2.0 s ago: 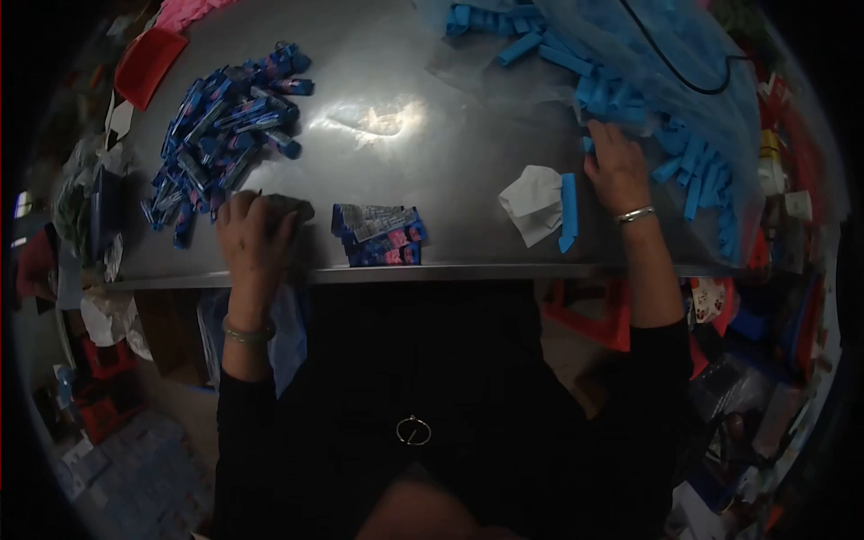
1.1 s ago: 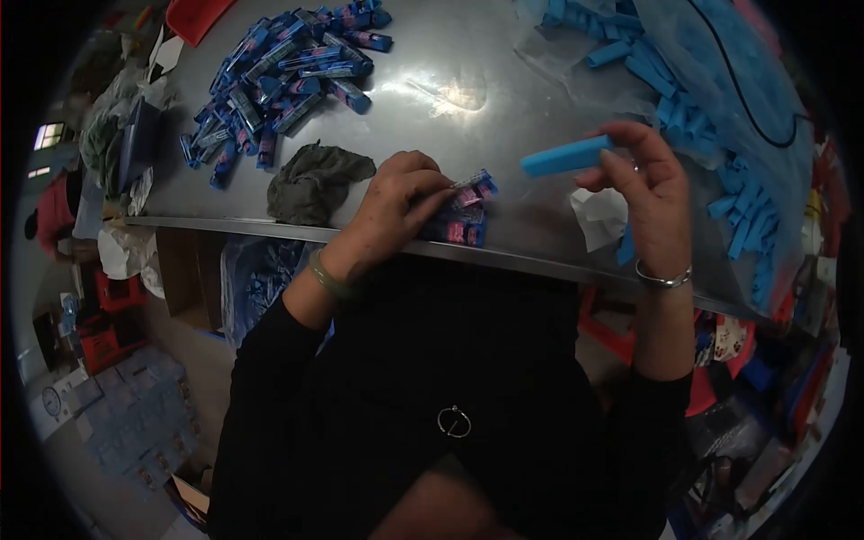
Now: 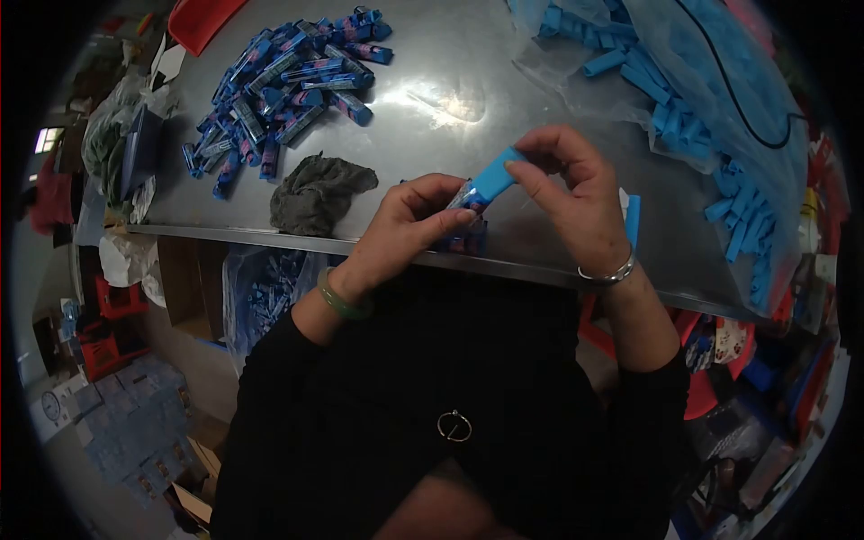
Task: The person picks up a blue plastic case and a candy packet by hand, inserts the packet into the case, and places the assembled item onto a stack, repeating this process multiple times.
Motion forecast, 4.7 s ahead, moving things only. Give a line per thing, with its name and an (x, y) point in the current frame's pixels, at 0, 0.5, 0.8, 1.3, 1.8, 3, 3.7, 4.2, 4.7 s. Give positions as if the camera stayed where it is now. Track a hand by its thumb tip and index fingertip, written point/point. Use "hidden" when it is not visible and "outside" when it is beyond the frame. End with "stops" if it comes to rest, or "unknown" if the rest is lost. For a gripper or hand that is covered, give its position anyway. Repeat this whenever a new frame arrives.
blue plastic case: (491, 180) (466, 220) (467, 227) (412, 157) hidden hidden hidden hidden hidden
printed candy wrapper sleeve: (463, 209) (463, 227) (465, 231) (407, 164) hidden hidden hidden hidden hidden
blue plastic case: hidden hidden hidden hidden hidden (548, 167) (532, 173) stops
left hand: (469, 210)/(477, 195) (465, 192)/(491, 198) (460, 191)/(496, 207) (410, 141)/(427, 135) (398, 165)/(398, 136) (433, 210)/(434, 201) stops
right hand: (513, 170)/(519, 143) (468, 260)/(482, 168) (472, 266)/(477, 182) (564, 238)/(608, 169) (728, 213)/(736, 220) (609, 143)/(586, 133) (584, 141)/(563, 138) (595, 136)/(571, 135) (586, 140)/(564, 140)

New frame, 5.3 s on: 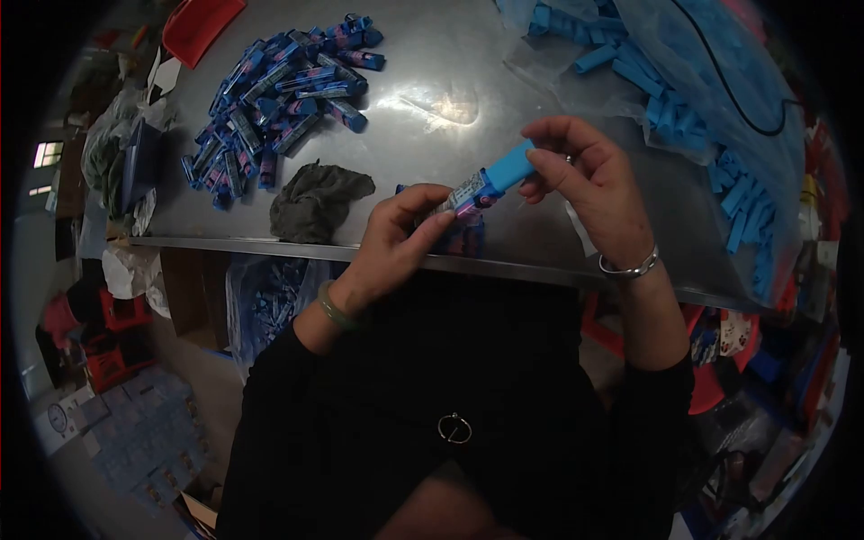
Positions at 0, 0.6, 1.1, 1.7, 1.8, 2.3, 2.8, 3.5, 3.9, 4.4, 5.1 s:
blue plastic case: (499, 175) (476, 206) (478, 225) (479, 225) (479, 225) (475, 234) (470, 238) hidden hidden hidden hidden
printed candy wrapper sleeve: (466, 200) (474, 212) (477, 230) (477, 230) (478, 229) (474, 238) (472, 240) hidden hidden hidden hidden
printed candy wrapper sleeve: hidden hidden hidden hidden hidden hidden hidden hidden (442, 208) (442, 208) (466, 214)
left hand: (449, 219)/(455, 204) (467, 204)/(488, 210) (464, 211)/(504, 233) (461, 217)/(488, 220) (458, 212)/(487, 219) (458, 224)/(498, 237) (458, 227)/(498, 236) (218, 125)/(195, 122) (405, 230)/(405, 186) (401, 201)/(405, 185) (452, 237)/(455, 214)
right hand: (535, 156)/(526, 141) (473, 253)/(485, 173) (472, 269)/(491, 180) (470, 265)/(491, 183) (469, 268)/(488, 185) (469, 272)/(491, 196) (461, 277)/(478, 199) (491, 259)/(505, 187) (530, 247)/(540, 203) (721, 162)/(723, 151) (682, 143)/(682, 116)

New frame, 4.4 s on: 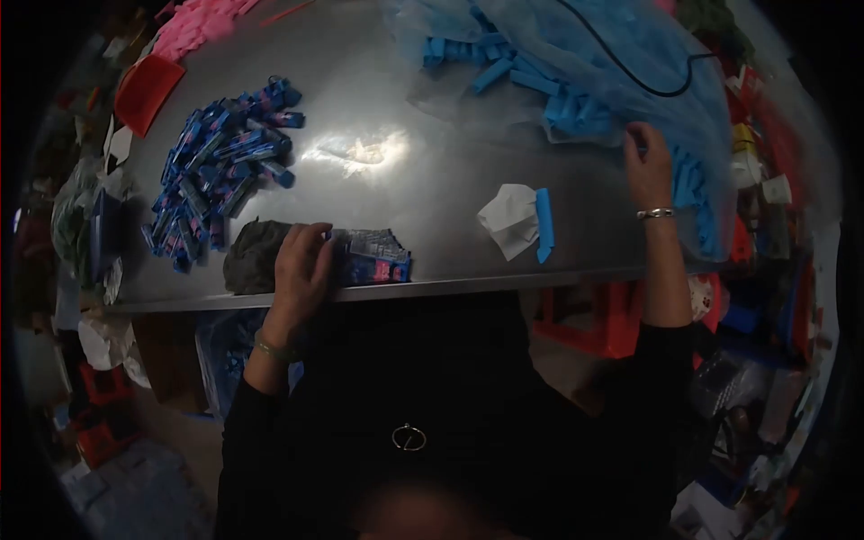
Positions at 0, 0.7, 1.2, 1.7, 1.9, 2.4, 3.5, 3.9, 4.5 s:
blue plastic case: hidden hidden hidden (583, 178) (509, 207) (432, 248) (432, 252) (398, 281) (331, 292)
printed candy wrapper sleeve: (370, 244) (389, 245) (388, 246) (384, 244) (376, 234) (364, 220) (389, 277) (388, 279) (357, 277)
left hand: (328, 243)/(328, 229) (376, 267)/(373, 246) (367, 259)/(357, 257) (358, 248)/(351, 247) (351, 243)/(348, 240) (347, 236)/(348, 226) (358, 308)/(368, 300) (353, 312)/(365, 297) (321, 278)/(346, 265)
right hand: (628, 137)/(629, 126) (580, 130)/(575, 105) (481, 100)/(472, 81) (610, 188)/(605, 176) (543, 211)/(541, 185) (451, 260)/(455, 227) (480, 214)/(467, 197) (416, 257)/(418, 230) (349, 328)/(325, 263)

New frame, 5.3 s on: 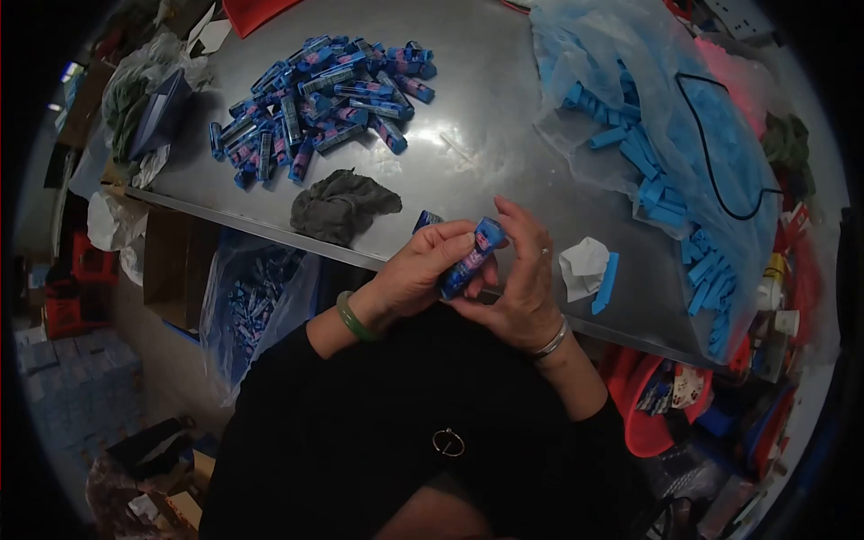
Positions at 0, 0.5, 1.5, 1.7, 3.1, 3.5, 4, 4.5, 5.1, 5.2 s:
blue plastic case: (471, 256) (451, 221) hidden hidden hidden hidden hidden hidden hidden hidden
printed candy wrapper sleeve: (470, 261) (449, 225) hidden hidden hidden hidden hidden hidden hidden hidden
blue plastic case: hidden hidden hidden hidden (527, 204) (516, 202) (481, 205) (476, 208) (463, 237) (459, 241)
left hand: (468, 231)/(497, 244) (448, 201)/(478, 205) (322, 181)/(315, 154) (335, 209)/(332, 192) (448, 232)/(447, 227) (451, 233)/(455, 225) (462, 237)/(466, 220) (464, 225)/(471, 215) (461, 209)/(485, 219) (457, 209)/(487, 221)
right hand: (459, 293)/(498, 220) (444, 258)/(470, 185) (508, 244)/(521, 206) (614, 204)/(621, 185) (559, 193)/(554, 180) (548, 182)/(536, 175) (510, 198)/(498, 179) (503, 203)/(504, 183) (457, 272)/(483, 192) (456, 277)/(477, 199)

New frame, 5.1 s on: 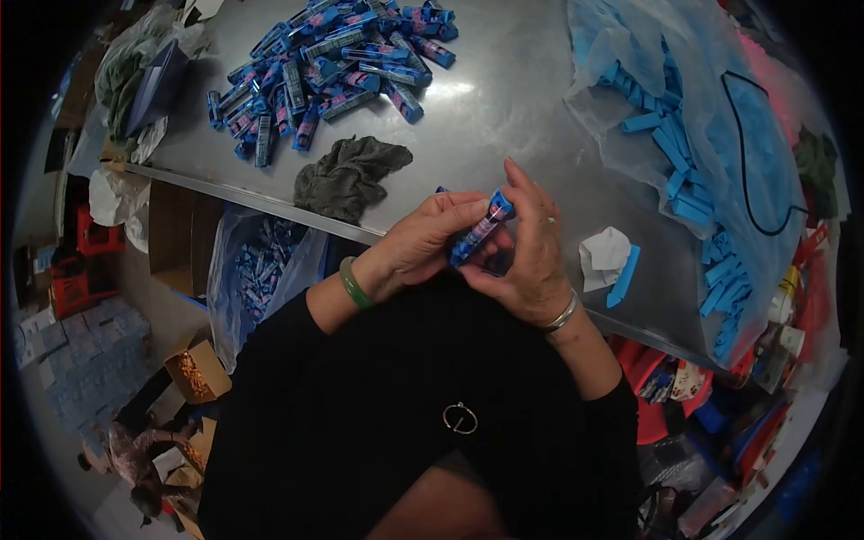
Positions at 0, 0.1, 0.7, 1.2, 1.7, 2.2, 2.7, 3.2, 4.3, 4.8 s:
blue plastic case: (482, 228) (477, 233) (475, 231) (411, 119) hidden hidden hidden hidden hidden hidden
printed candy wrapper sleeve: (479, 232) (476, 235) (474, 233) (406, 124) hidden hidden hidden hidden hidden hidden
blue plastic case: hidden hidden hidden hidden hidden hidden (614, 197) (551, 191) (513, 214) (493, 226)
printed candy wrapper sleeve: hidden hidden hidden (485, 220) (485, 220) (494, 224) (505, 219) (495, 217) (481, 240) (486, 236)
left hand: (482, 199)/(507, 209) (478, 199)/(509, 212) (474, 204)/(509, 217) (406, 103)/(418, 94) (454, 194)/(462, 169) (473, 229)/(475, 221) (487, 214)/(489, 210) (490, 222)/(494, 210) (493, 225)/(511, 224) (500, 214)/(518, 214)
right hand: (473, 261)/(508, 184) (472, 267)/(501, 192) (467, 266)/(501, 196) (592, 208)/(616, 168) (690, 205)/(693, 204) (687, 226)/(694, 209) (623, 202)/(634, 166) (560, 196)/(572, 168) (536, 218)/(536, 187) (499, 247)/(518, 195)

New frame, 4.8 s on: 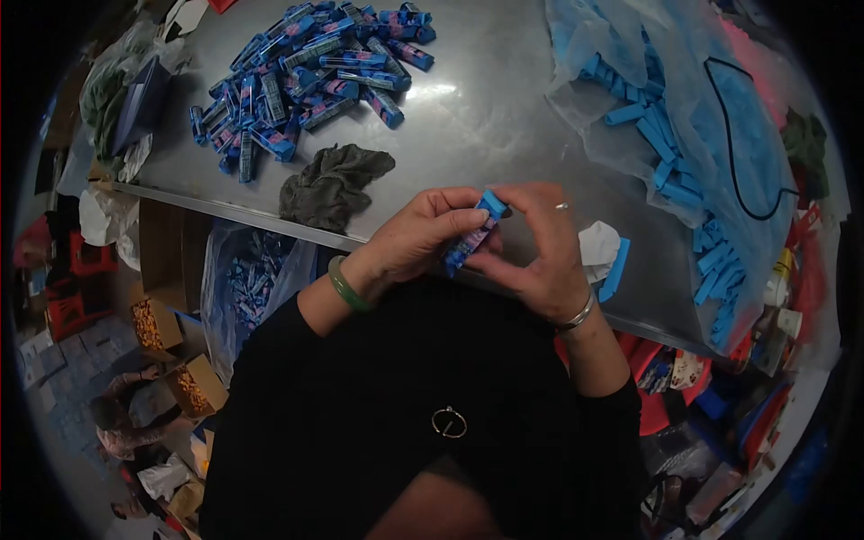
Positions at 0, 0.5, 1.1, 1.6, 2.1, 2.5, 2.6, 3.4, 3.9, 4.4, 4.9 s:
blue plastic case: (477, 228) (467, 234) (467, 234) (394, 143) hidden hidden hidden hidden hidden hidden hidden
printed candy wrapper sleeve: (470, 239) (466, 238) (462, 238) (398, 149) hidden hidden hidden hidden hidden hidden hidden
blue plastic case: hidden hidden hidden hidden hidden (683, 196) (652, 199) (504, 200) (472, 224) (467, 230) hidden
left hand: (483, 215)/(502, 215) (472, 196)/(501, 214) (476, 203)/(498, 216) (390, 116)/(411, 118) (440, 215)/(448, 192) (457, 227)/(453, 221) (460, 224)/(458, 219) (484, 230)/(495, 221) (476, 208)/(501, 214) (473, 211)/(500, 222) (285, 78)/(278, 57)
right hand: (485, 250)/(500, 196) (465, 272)/(490, 191) (461, 274)/(489, 199) (533, 241)/(575, 178) (665, 201)/(670, 185) (665, 208)/(679, 188) (656, 204)/(670, 183) (530, 198)/(538, 169) (469, 259)/(495, 179) (463, 267)/(491, 186) (675, 181)/(682, 183)

